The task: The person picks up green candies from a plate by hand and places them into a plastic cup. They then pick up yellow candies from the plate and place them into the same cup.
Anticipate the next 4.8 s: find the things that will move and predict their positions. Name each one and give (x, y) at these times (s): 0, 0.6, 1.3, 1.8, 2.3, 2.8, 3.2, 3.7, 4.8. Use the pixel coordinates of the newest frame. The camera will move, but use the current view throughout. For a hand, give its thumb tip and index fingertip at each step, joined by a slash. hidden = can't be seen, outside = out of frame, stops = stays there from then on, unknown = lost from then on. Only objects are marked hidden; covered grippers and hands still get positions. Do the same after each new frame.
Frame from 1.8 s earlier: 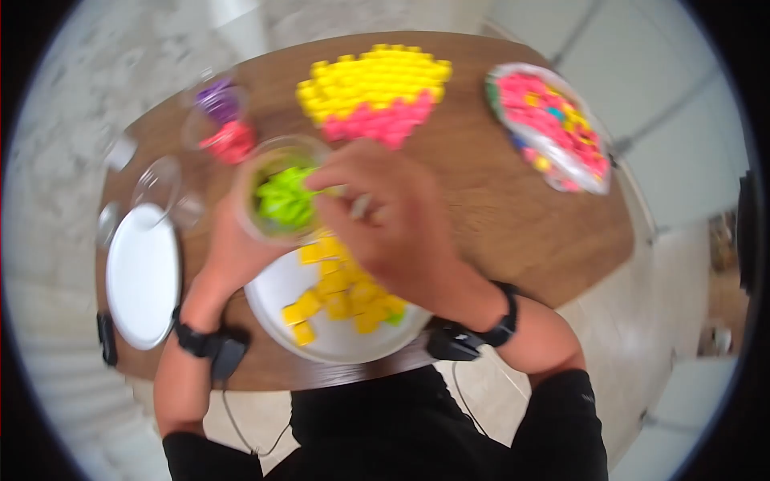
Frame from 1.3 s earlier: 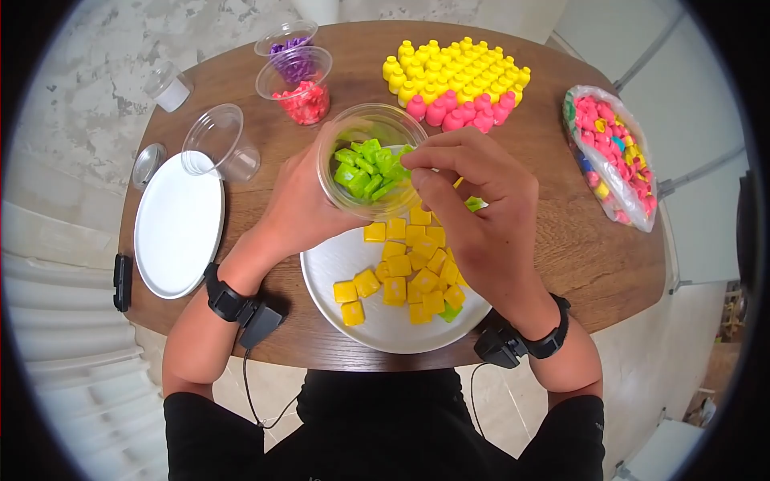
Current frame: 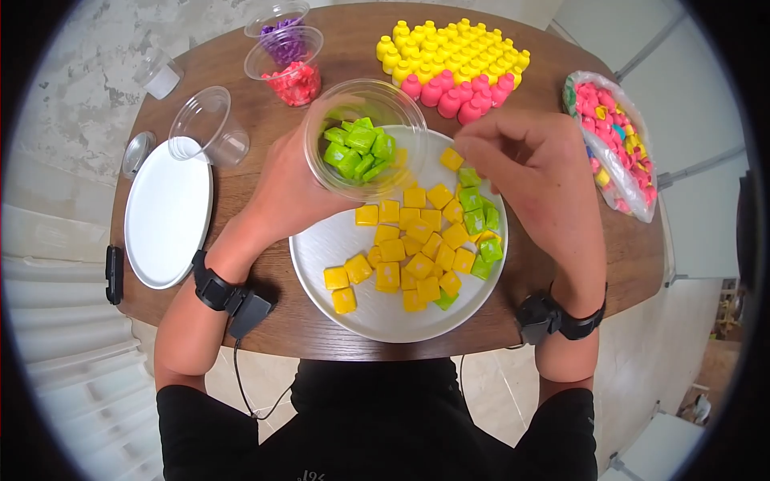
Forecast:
green square candy: (470, 198) (471, 191) (459, 150) (432, 141) (402, 149) (396, 158) (395, 159) (395, 159) hidden
right hand: (473, 142)/(469, 136) (468, 192)/(472, 175) (449, 158)/(449, 152) (454, 155)/(416, 123) (410, 167)/(395, 146) (405, 171)/(394, 158) stops

